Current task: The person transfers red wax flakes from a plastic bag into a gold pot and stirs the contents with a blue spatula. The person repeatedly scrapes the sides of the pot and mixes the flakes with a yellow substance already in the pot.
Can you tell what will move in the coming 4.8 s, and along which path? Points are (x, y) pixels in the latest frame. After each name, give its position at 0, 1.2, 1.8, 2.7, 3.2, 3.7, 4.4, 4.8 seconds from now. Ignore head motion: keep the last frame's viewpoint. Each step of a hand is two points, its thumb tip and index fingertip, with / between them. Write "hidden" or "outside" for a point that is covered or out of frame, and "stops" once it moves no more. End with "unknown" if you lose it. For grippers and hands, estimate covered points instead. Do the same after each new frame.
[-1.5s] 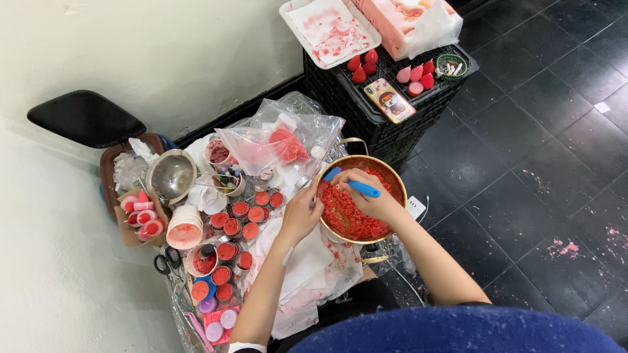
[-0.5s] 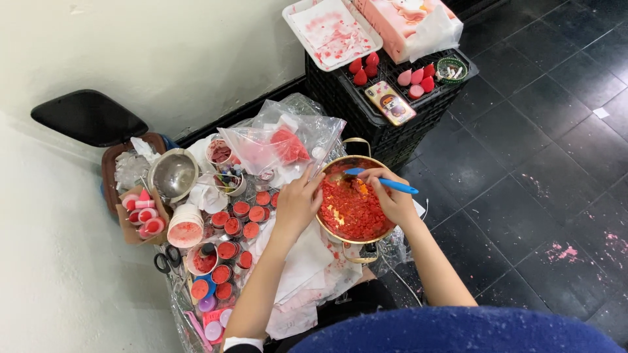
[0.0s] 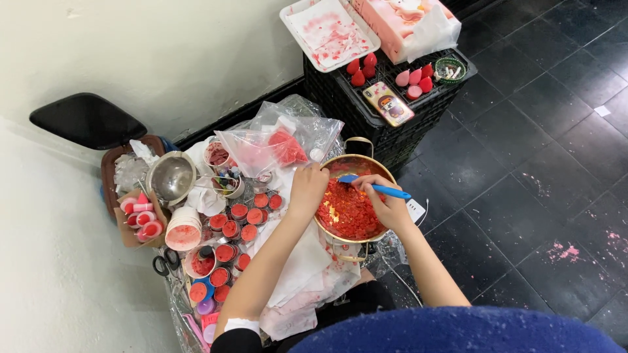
blue spatula: (375, 187) (371, 188) (369, 191) (401, 182) (386, 172) (382, 174) (405, 190) (388, 181)
left hand: (320, 178)/(320, 178) (317, 181)/(316, 181) (319, 185)/(317, 185) (330, 214)/(320, 210) (316, 214)/(311, 179) (323, 220)/(313, 183) (335, 218)/(326, 219) (332, 217)/(317, 189)
right hand: (366, 184)/(357, 185) (362, 186)/(356, 186) (361, 189)/(354, 188) (393, 176)/(387, 177) (376, 172)/(377, 170) (371, 175)/(372, 173) (393, 190)/(393, 186) (374, 181)/(377, 180)

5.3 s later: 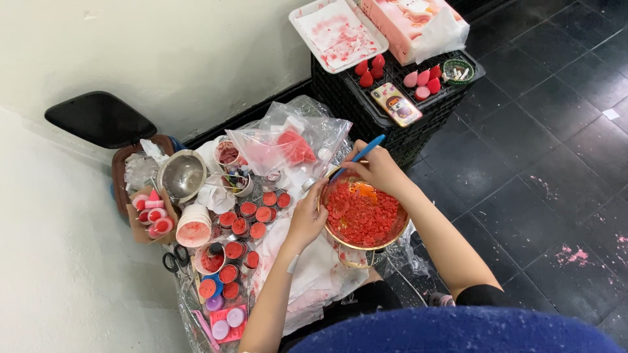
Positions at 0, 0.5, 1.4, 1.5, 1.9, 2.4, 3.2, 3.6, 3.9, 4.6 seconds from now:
blue spatula: (357, 158) (346, 159) (381, 152) (375, 155) (365, 155) (358, 150) (339, 174) (368, 152) (407, 160) (406, 179)
left hand: (322, 207)/(325, 178) (322, 208)/(326, 189) (324, 206)/(325, 181) (325, 205)/(326, 181) (322, 204)/(328, 184) (323, 207)/(331, 190) (328, 212)/(336, 208) (331, 210)/(337, 194) (335, 212)/(338, 194) (339, 211)/(320, 186)
right hand: (346, 165)/(353, 160) (337, 166)/(342, 159) (370, 155)/(373, 155) (363, 158)/(366, 157) (354, 162)/(359, 159) (349, 159)/(354, 153) (335, 180)/(342, 173) (359, 158)/(363, 155) (395, 159)/(396, 157) (385, 175)/(394, 172)

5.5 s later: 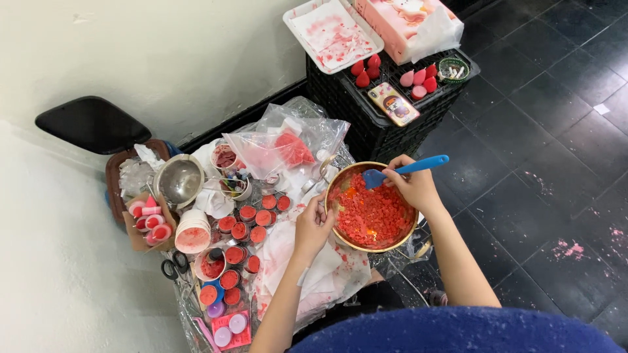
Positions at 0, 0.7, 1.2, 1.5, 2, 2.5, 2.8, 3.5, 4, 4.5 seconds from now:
blue spatula: (404, 170) (388, 162) (393, 167) (395, 165) (389, 166) (384, 172) (383, 175) (416, 168) (412, 169) (407, 174)
right hand: (386, 170)/(389, 171) (375, 166)/(372, 163) (380, 173)/(378, 164) (379, 173)/(386, 168) (374, 174)/(379, 171) (373, 177)/(375, 174) (374, 179)/(373, 176) (400, 176)/(405, 170) (394, 173)/(396, 171) (398, 177)/(401, 172)

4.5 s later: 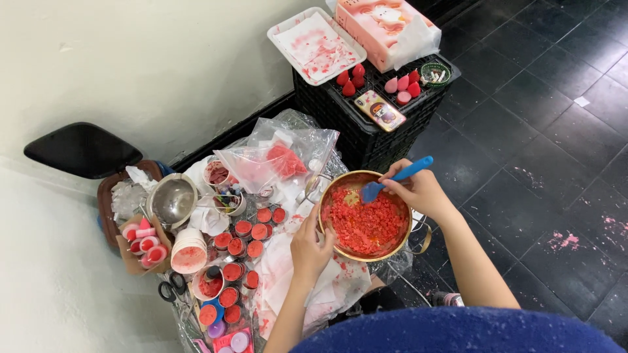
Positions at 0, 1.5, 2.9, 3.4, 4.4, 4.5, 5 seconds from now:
gold pot with two handles: (365, 216) (363, 207) stops
blue spatula: (395, 178) (388, 184) (388, 191) (409, 178) (405, 185) (402, 183) (392, 174)
left hand: (329, 231)/(316, 202) (355, 243)/(322, 196) (329, 226)/(316, 204) stops
right hand: (386, 182)/(389, 177) (378, 186)/(375, 179) (380, 192)/(382, 189) (399, 178)/(403, 174) (397, 182)/(400, 182) (392, 182)/(397, 181) (386, 174)/(388, 174)

